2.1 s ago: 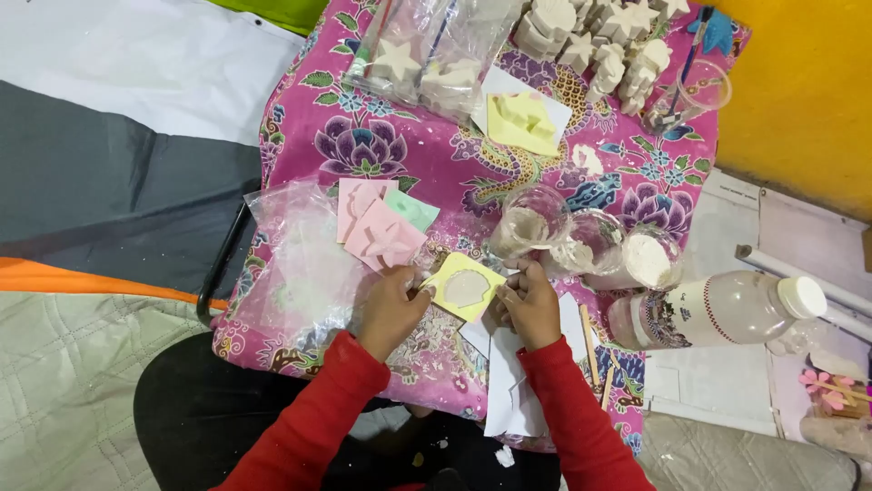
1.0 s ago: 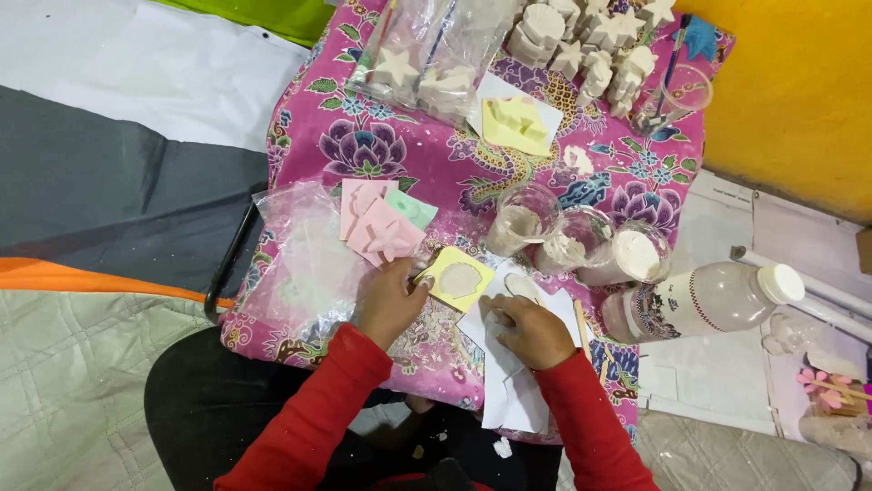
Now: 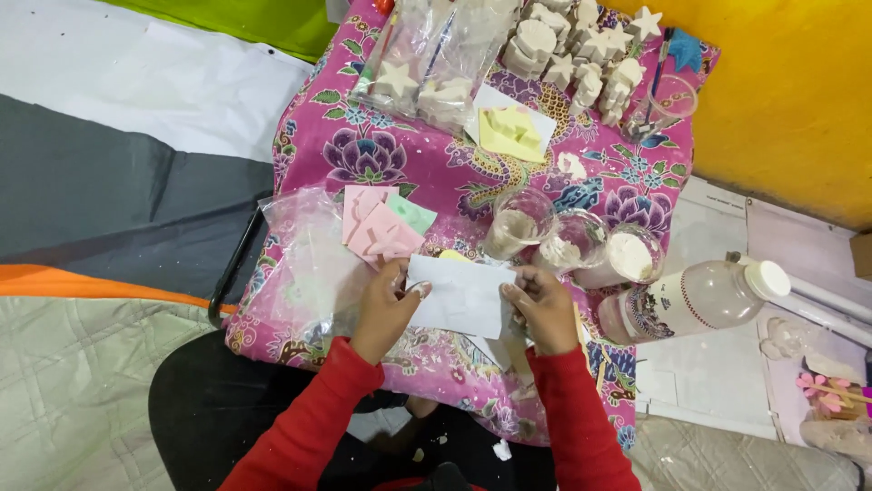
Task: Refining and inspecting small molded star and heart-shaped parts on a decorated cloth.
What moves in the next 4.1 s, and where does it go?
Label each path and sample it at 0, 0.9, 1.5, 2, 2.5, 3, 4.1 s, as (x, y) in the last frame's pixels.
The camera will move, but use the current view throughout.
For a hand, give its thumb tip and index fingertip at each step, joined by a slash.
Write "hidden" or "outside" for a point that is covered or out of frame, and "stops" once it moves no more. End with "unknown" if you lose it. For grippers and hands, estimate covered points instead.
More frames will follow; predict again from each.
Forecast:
left hand: (424, 288)/(419, 272) (411, 312)/(418, 311) (430, 282)/(429, 274) (431, 291)/(427, 275) (429, 300)/(423, 273) (436, 316)/(446, 279) (448, 313)/(466, 278)
right hand: (506, 287)/(511, 277) (521, 334)/(518, 323) (495, 282)/(500, 276) (449, 317)/(449, 283) (448, 323)/(449, 285) (448, 322)/(449, 285) (492, 354)/(488, 329)

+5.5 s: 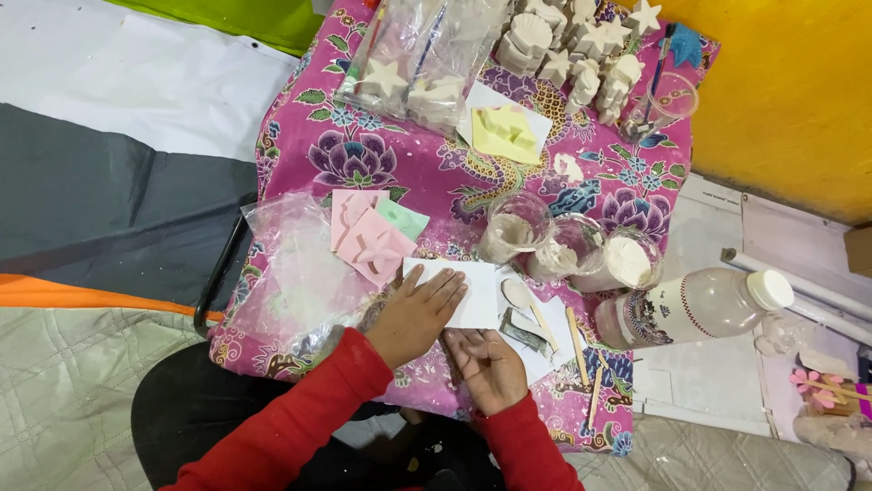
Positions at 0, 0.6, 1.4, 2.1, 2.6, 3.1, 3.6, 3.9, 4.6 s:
yellow silicone shell mold: hidden hidden hidden (439, 284) (467, 276) (564, 140) (588, 149) (582, 152) (578, 162)
white paper card: (452, 292) (443, 315) (452, 315) (427, 275) (463, 271) (560, 133) (582, 145) (576, 148) (572, 161)
left hand: (443, 316)/(461, 287) (430, 343)/(447, 308) (438, 352)/(457, 310) (413, 288)/(434, 274) (434, 274)/(461, 263) (537, 129)/(545, 128) (579, 135)/(568, 145) (611, 128)/(577, 151) (606, 172)/(602, 172)
right hand: (475, 353)/(475, 333) (469, 367)/(475, 354) (472, 369)/(486, 358) (459, 311)/(455, 284) (483, 262)/(521, 202) (583, 125)/(607, 87) (592, 131)/(604, 96) (580, 147)/(579, 113) (578, 151)/(566, 121)

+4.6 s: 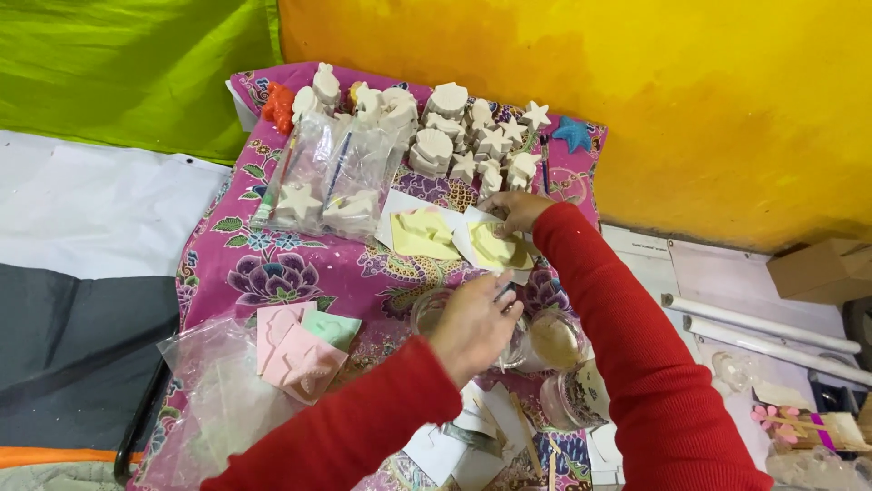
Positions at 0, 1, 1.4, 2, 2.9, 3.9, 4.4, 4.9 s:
yellow silicone shell mold: (497, 245) (486, 236) (480, 231) (488, 243) (496, 240) (499, 236) (496, 234) (484, 226)
white paper card: (492, 245) (483, 217) (473, 223) (484, 243) (495, 244) (497, 239) (494, 237) (480, 224)
left hand: (503, 275)/(505, 269) (266, 407)/(273, 398) (264, 414)/(272, 411) (259, 420)/(271, 413) (258, 432)/(274, 406) (286, 442)/(296, 417) (284, 442)/(297, 419) (285, 446)/(289, 429)
right hand: (495, 237)/(481, 210) (478, 251)/(484, 252) (475, 250)/(481, 255) (498, 247)/(496, 237) (532, 238)/(541, 240) (539, 234)/(534, 213) (512, 257)/(536, 226) (479, 255)/(483, 246)

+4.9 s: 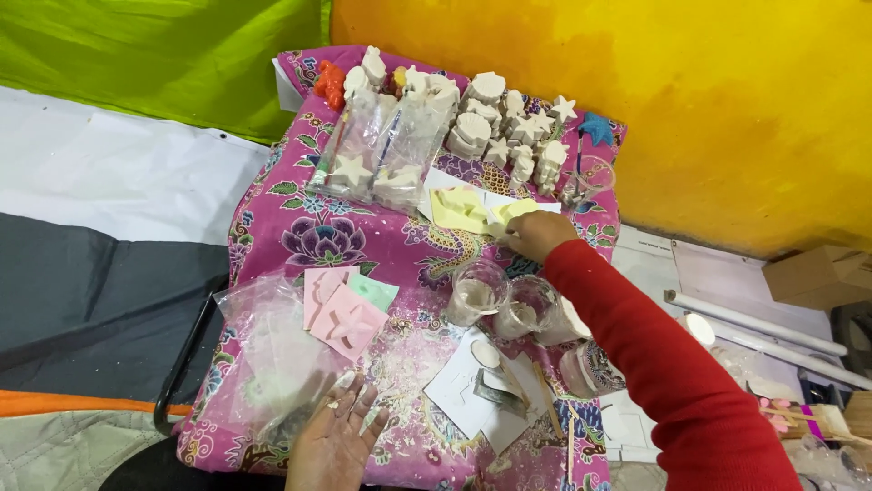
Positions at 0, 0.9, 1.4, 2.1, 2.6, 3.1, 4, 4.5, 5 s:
stack of pink and green molds: (345, 312) (345, 312) (345, 312) (344, 315) (347, 308) (348, 282) (351, 296) stops
empty clear plastic bag: hidden hidden hidden (303, 377) (345, 399) (345, 399) (395, 388) stops
left hand: (337, 400)/(338, 387) (327, 410)/(321, 380) (324, 414)/(324, 390) (310, 340)/(291, 317) (317, 328)/(313, 311) (319, 299)/(310, 283) (377, 367)/(383, 367) (376, 371)/(395, 346) (382, 361)/(382, 362)
right hand: (510, 240)/(513, 233) (534, 220)/(533, 217) (523, 235)/(519, 210) (471, 260)/(472, 240) (375, 327)/(385, 307) (373, 298)/(374, 275) (414, 373)/(411, 379) (413, 371)/(405, 351) (415, 378)/(414, 374)

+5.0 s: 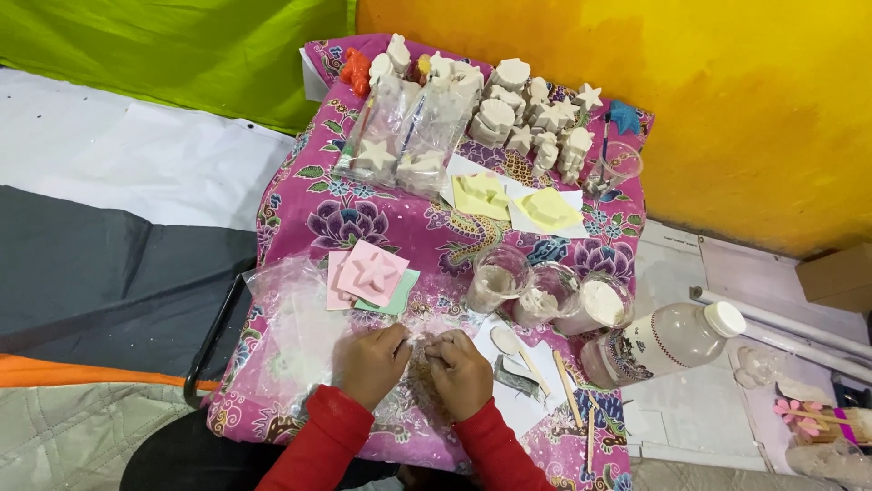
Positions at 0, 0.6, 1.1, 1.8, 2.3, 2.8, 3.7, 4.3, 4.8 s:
empty clear plastic bag: (418, 368) (430, 368) (440, 340) (441, 328) (445, 327) (444, 331) stops
left hand: (400, 339)/(400, 340) (405, 343)/(412, 326) (402, 339)/(406, 332) (412, 336)/(408, 336) (411, 332)/(410, 329) stops
right hand: (432, 357)/(431, 353) (440, 319)/(446, 328) (509, 36)/(508, 42) (540, 43)/(535, 42) (429, 150)/(437, 106) (451, 101)/(455, 97) (418, 159)/(425, 145) (411, 166)/(420, 152) (396, 160)/(394, 146)

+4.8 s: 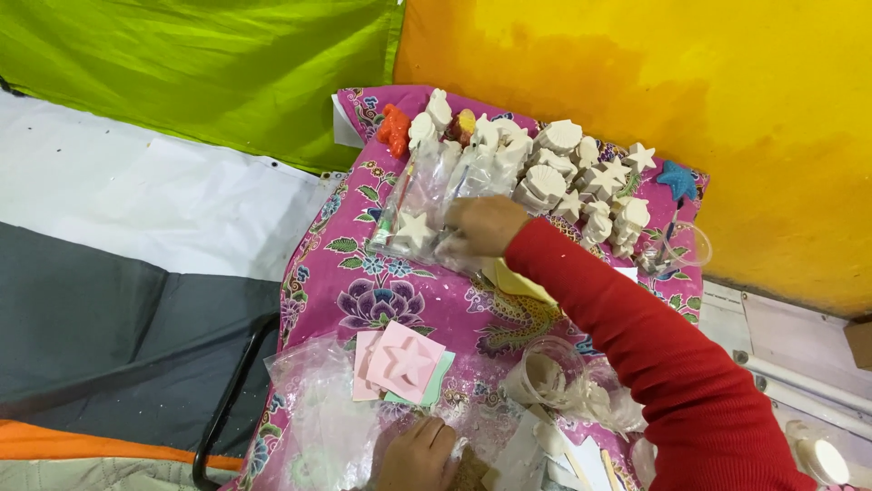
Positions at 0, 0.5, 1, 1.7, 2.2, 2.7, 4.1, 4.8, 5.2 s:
white plaster shell: (545, 181) (545, 181) (545, 181) (546, 182) (541, 185) (573, 345) outside outside outside
empty clear plastic bag: (490, 447) (480, 437) (488, 442) (491, 444) (493, 443) outside outside outside outside
left hand: (451, 459)/(452, 438) (444, 437)/(444, 425) (444, 441)/(448, 429) (446, 451)/(452, 430) (454, 448)/(454, 426) (443, 467)/(444, 451) outside outside/(487, 486) (486, 489)/(475, 455)
right hand: (441, 250)/(438, 230) (542, 159)/(521, 126) (555, 187)/(567, 172) (539, 189)/(572, 161) (540, 197)/(558, 178) (551, 335)/(564, 299) outside outside (529, 481)/(526, 458)

